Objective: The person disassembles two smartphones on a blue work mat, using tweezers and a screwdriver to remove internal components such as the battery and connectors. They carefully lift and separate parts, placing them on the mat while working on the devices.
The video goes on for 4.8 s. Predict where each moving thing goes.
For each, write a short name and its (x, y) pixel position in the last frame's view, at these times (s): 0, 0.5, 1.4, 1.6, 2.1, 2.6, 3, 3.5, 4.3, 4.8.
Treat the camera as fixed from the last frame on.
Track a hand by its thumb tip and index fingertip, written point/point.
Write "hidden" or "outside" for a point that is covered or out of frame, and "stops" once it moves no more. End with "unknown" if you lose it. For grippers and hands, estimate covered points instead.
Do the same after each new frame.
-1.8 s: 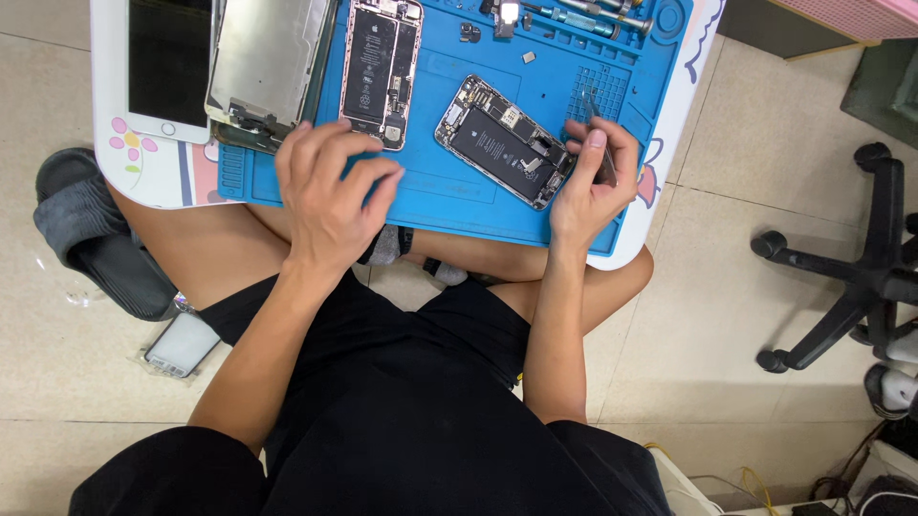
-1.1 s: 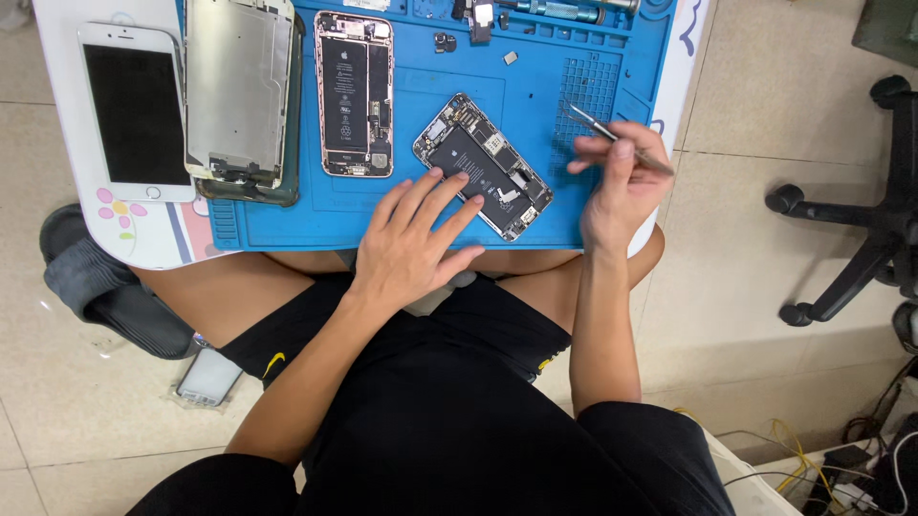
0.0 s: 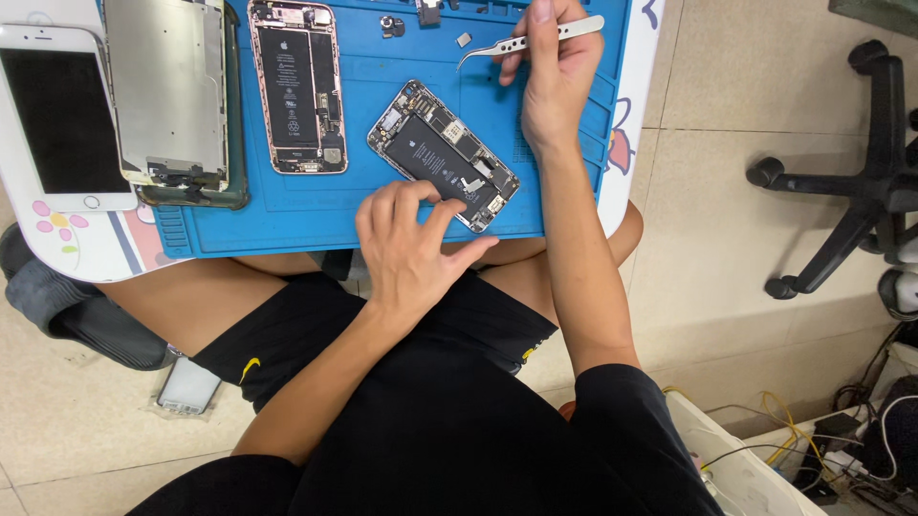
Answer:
opened silver iPhone body with black battery: (443, 155) (427, 112) (420, 112) (420, 112) (420, 112) (420, 112) (421, 112) (419, 127) (413, 122) (416, 120)
curved metal tweezers: (532, 40) (547, 18) (555, 22) (551, 23) (529, 16) (511, 13) (510, 17) (505, 31) (515, 122) (509, 121)
left hand: (498, 232)/(456, 208) (448, 191)/(427, 189) (408, 195)/(414, 206) (412, 197)/(415, 204) (415, 197)/(416, 205) (416, 195)/(417, 198) (419, 196)/(432, 180) (443, 212)/(428, 188) (429, 205)/(429, 197) (417, 202)/(419, 205)
right hand: (541, 5)/(526, 33) (516, 12)/(513, 17) (501, 18)/(508, 27) (500, 19)/(507, 29) (490, 23)/(507, 10) (494, 18)/(504, 1) (495, 23)/(504, 4) (495, 31)/(504, 19) (494, 127)/(505, 117) (485, 122)/(495, 114)

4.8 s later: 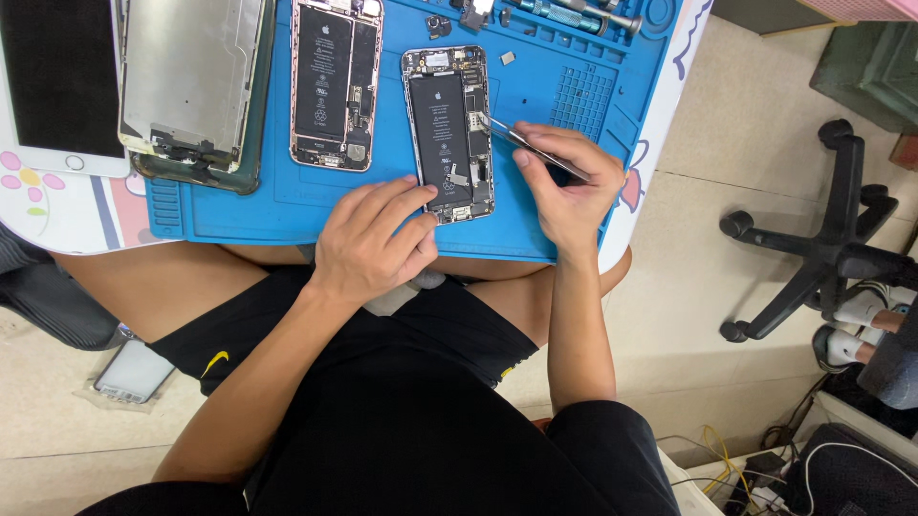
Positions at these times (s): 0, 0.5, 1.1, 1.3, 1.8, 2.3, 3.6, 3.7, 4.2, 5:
curved metal tweezers: (539, 151) (534, 150) (528, 152) (523, 148) (514, 139) (503, 140) (536, 133) (540, 133) (522, 128) (515, 121)
left hand: (434, 217)/(434, 219) (430, 216)/(432, 221) (432, 216)/(433, 224) (432, 216)/(433, 223) (448, 222)/(444, 210) stops
right hand: (514, 147)/(527, 141) (512, 148)/(524, 140) (510, 147)/(515, 140) (509, 143)/(506, 139) (521, 142)/(505, 144) (502, 137)/(497, 134) (542, 116)/(524, 120) (544, 114)/(526, 118) (530, 122)/(522, 125) (527, 114)/(524, 122)

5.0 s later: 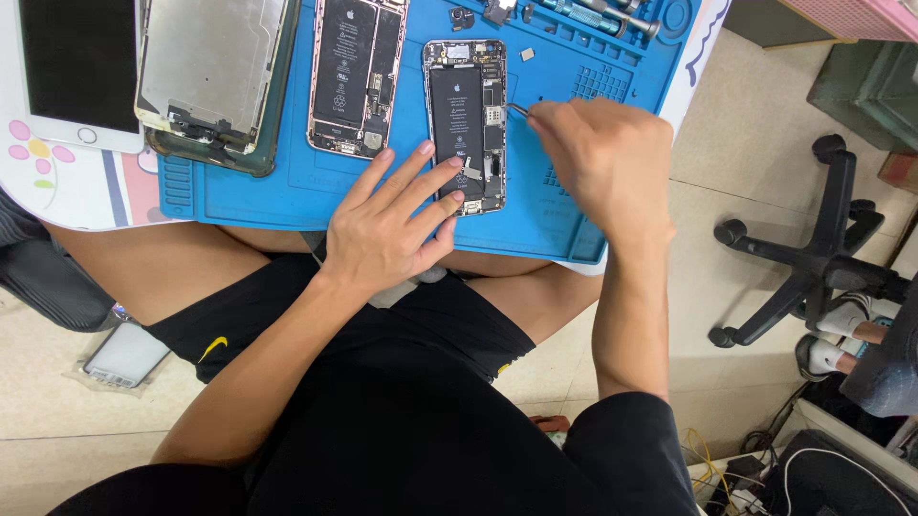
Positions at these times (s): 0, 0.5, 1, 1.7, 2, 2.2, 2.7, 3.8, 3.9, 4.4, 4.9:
curved metal tweezers: (528, 115) (542, 97) (535, 117) (534, 108) (531, 112) (537, 116) (553, 123) (551, 121) (550, 121) (571, 107) (517, 92)
right hand: (541, 109)/(537, 117) (540, 85)/(540, 92) (546, 112)/(537, 114) (546, 102)/(537, 110) (541, 104)/(534, 111) (545, 108)/(535, 114) (549, 110)/(538, 116) (550, 107)/(535, 109) (551, 108)/(536, 109) (573, 98)/(563, 87) (504, 92)/(507, 81)

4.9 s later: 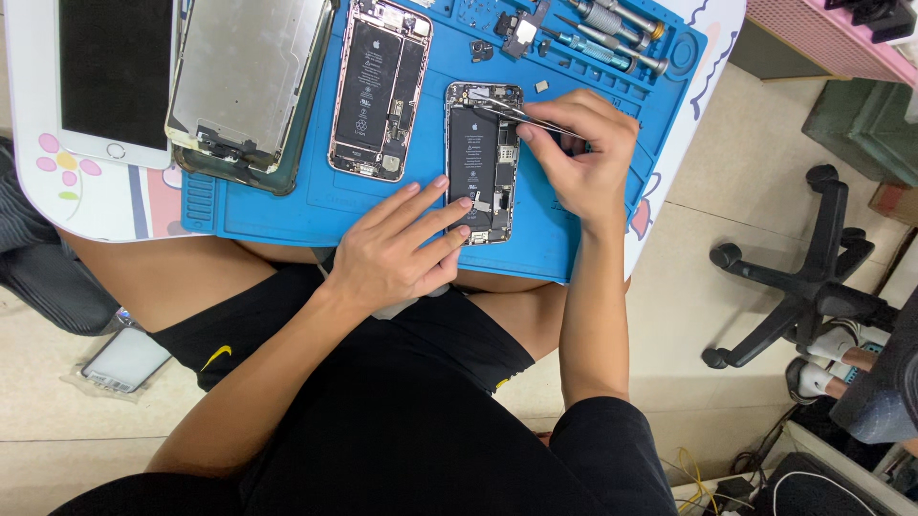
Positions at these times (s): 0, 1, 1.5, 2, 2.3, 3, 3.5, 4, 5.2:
curved metal tweezers: (534, 122) (530, 121) (533, 121) (532, 114) (534, 116) (528, 122) (520, 146) (506, 151) (514, 128)
right hand: (521, 121)/(524, 111) (521, 120)/(522, 114) (523, 121)/(526, 113) (519, 111)/(521, 106) (521, 113)/(523, 108) (518, 113)/(519, 107) (516, 137)/(516, 130) (502, 144)/(505, 142) (510, 124)/(509, 113)

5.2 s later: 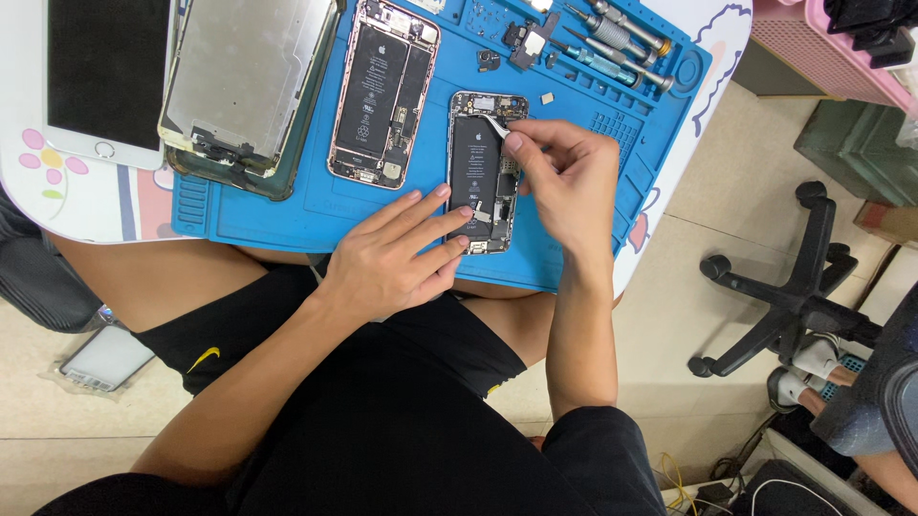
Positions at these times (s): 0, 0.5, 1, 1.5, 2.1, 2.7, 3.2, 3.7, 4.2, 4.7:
curved metal tweezers: (514, 140) (510, 141) (521, 148) (571, 132) (565, 130) (577, 131) (556, 134) (501, 120) (495, 111) (533, 112)
left hand: (460, 249)/(463, 243) (460, 249)/(463, 243) (461, 250)/(465, 244) (461, 250)/(468, 242) (472, 138)/(470, 104) (473, 138)/(475, 127) (479, 145)/(473, 132) (486, 147)/(471, 124) stops
right hand: (510, 137)/(509, 125) (508, 137)/(507, 122) (519, 135)/(510, 126) (549, 122)/(553, 111) (548, 124)/(545, 124) (565, 129)/(566, 103) (536, 123)/(532, 114) (515, 113)/(495, 108) (514, 122)/(498, 103) (543, 105)/(530, 108)

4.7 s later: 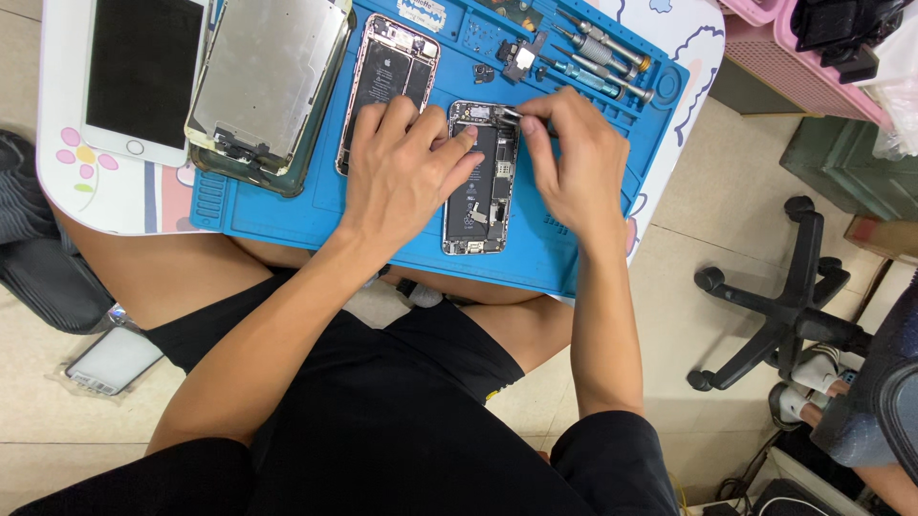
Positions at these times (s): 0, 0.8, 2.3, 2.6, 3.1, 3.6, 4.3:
curved metal tweezers: (525, 120) (513, 136) (505, 146) (500, 151) (491, 149) (499, 151) (491, 149)
right hand: (534, 114)/(523, 117) (513, 131)/(507, 121) (499, 144)/(496, 127) stops

